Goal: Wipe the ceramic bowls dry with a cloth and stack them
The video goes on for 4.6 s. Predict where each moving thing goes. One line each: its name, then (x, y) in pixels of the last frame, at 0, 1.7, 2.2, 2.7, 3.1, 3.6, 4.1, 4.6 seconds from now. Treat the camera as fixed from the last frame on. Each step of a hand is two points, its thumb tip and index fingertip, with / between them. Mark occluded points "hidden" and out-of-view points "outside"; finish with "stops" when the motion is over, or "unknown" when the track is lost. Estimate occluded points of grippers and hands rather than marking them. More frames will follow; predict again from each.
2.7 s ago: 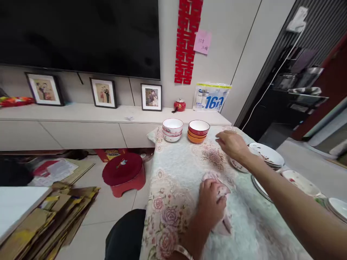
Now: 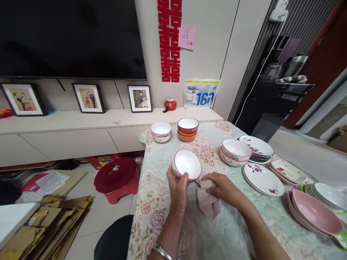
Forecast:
white ceramic bowl with red rim: (187, 165) (192, 166) (193, 166) (191, 166) (193, 167) (196, 169) (210, 175) (212, 176)
pale pink cloth: (208, 198) (197, 187) (196, 185) (194, 183) (200, 191) (212, 195) (217, 204) (218, 206)
left hand: (186, 172)/(173, 164) (189, 170)/(181, 164) (191, 171)/(182, 163) (188, 170)/(182, 164) (189, 172)/(181, 163) (192, 174)/(182, 163) (218, 191)/(197, 164) (221, 194)/(200, 165)
right hand: (210, 189)/(202, 180) (194, 186)/(186, 180) (197, 186)/(192, 187) (199, 189)/(189, 184) (200, 190)/(195, 186) (207, 171)/(206, 162) (214, 172)/(215, 164) (215, 170)/(216, 164)

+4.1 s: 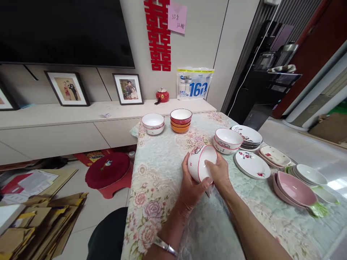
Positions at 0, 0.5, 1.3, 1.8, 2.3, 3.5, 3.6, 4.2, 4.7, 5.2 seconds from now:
white ceramic bowl with red rim: (202, 163) (204, 164) (205, 165) (204, 164) (205, 165) (202, 167) (202, 167) (201, 168) (203, 170) (203, 170)
left hand: (210, 177)/(190, 154) (213, 180)/(192, 154) (213, 181)/(192, 155) (213, 181)/(192, 155) (213, 181)/(193, 155) (202, 172)/(191, 161) (202, 172)/(191, 162) (194, 167)/(188, 161) (199, 172)/(194, 160) (197, 171)/(192, 160)
right hand: (207, 160)/(208, 153) (207, 158)/(208, 153) (206, 159)/(209, 151) (206, 160)/(209, 152) (206, 158)/(209, 151) (205, 161)/(206, 156) (206, 161)/(206, 156) (208, 166)/(203, 159) stops

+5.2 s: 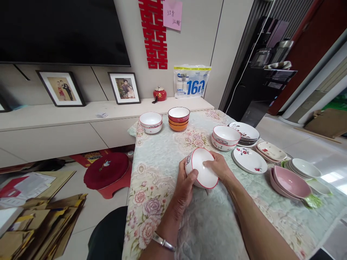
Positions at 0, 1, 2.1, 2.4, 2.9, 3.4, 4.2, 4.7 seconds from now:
white ceramic bowl with red rim: (201, 167) (193, 165) (198, 169) (200, 169) (199, 169) (199, 169) (199, 170) (195, 167)
pale pink cloth: (209, 191) (200, 164) (206, 176) (209, 174) (205, 177) (205, 175) (206, 178) (216, 159)
left hand: (196, 168)/(191, 157) (193, 167)/(185, 155) (204, 175)/(192, 158) (209, 181)/(195, 158) (203, 175)/(192, 159) (203, 174)/(192, 159) (203, 175)/(192, 160) (188, 167)/(183, 159)
right hand: (203, 162)/(203, 157) (202, 163)/(202, 155) (203, 167)/(200, 160) (204, 160)/(204, 160) (204, 162)/(202, 160) (203, 161)/(203, 161) (204, 165)/(202, 161) (222, 146)/(224, 148)

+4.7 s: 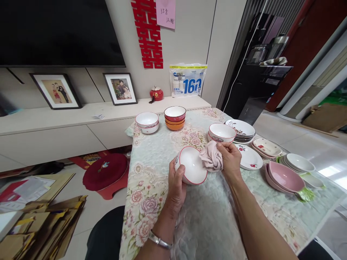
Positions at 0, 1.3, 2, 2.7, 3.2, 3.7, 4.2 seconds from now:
white ceramic bowl with red rim: (191, 165) hidden (183, 156) (184, 155) (181, 155) stops
pale pink cloth: (211, 157) (184, 174) (191, 166) (191, 169) (187, 171) (186, 172) (191, 164)
right hand: (217, 144)/(219, 146) (185, 172)/(181, 176) (179, 170)/(178, 168) (181, 172)/(183, 175) (184, 175)/(182, 177) (184, 176)/(180, 176) (179, 174)/(183, 173)

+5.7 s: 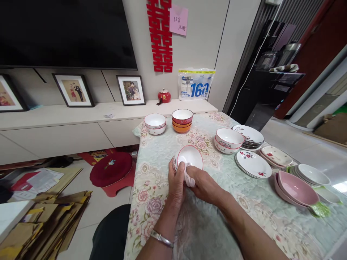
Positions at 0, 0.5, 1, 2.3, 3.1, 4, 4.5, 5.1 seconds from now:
white ceramic bowl with red rim: (189, 159) (190, 159) (194, 161) (199, 170) (200, 168) (193, 169) (194, 173) (195, 169)
pale pink cloth: (188, 176) (190, 175) (195, 170) (201, 153) (204, 153) (206, 165) (197, 159) (207, 164)
left hand: (183, 160)/(177, 155) (184, 162)/(178, 155) (188, 163)/(183, 155) (203, 180)/(197, 157) (203, 178)/(191, 155) (194, 172)/(180, 154) (200, 178)/(187, 155) (194, 172)/(182, 155)
right hand: (189, 181)/(184, 180) (186, 182)/(186, 180) (193, 174)/(192, 178) (209, 165)/(199, 156) (212, 164)/(204, 152) (198, 164)/(198, 160) (206, 167)/(196, 158) (203, 163)/(200, 156)

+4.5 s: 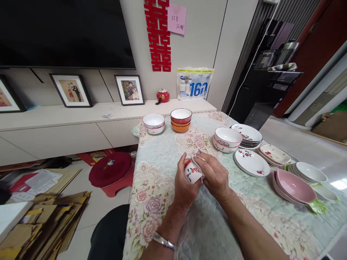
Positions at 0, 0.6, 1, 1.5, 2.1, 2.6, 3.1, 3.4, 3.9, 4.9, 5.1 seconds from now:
white ceramic bowl with red rim: (193, 172) (194, 168) (193, 172) (192, 171) (195, 167) (199, 168) (204, 168) (200, 164) (196, 164) (201, 167) (195, 173)
pale pink cloth: (196, 158) (206, 163) (196, 160) (198, 160) (200, 156) (203, 157) (207, 156) (213, 149) (214, 149) (200, 158) (195, 161)
left hand: (199, 177)/(186, 154) (193, 171)/(181, 154) (198, 176)/(188, 155) (183, 163)/(176, 156) (189, 162)/(185, 156) (195, 166)/(187, 154) (202, 183)/(203, 176) (202, 182)/(201, 182) (201, 174)/(198, 174) (198, 169)/(198, 173) (200, 171)/(200, 166)
right hand: (204, 166)/(194, 157) (202, 162)/(199, 155) (205, 166)/(195, 156) (196, 163)/(195, 155) (200, 162)/(199, 156) (203, 163)/(202, 156) (208, 161)/(206, 154) (212, 150)/(207, 148) (208, 153)/(207, 144) unknown

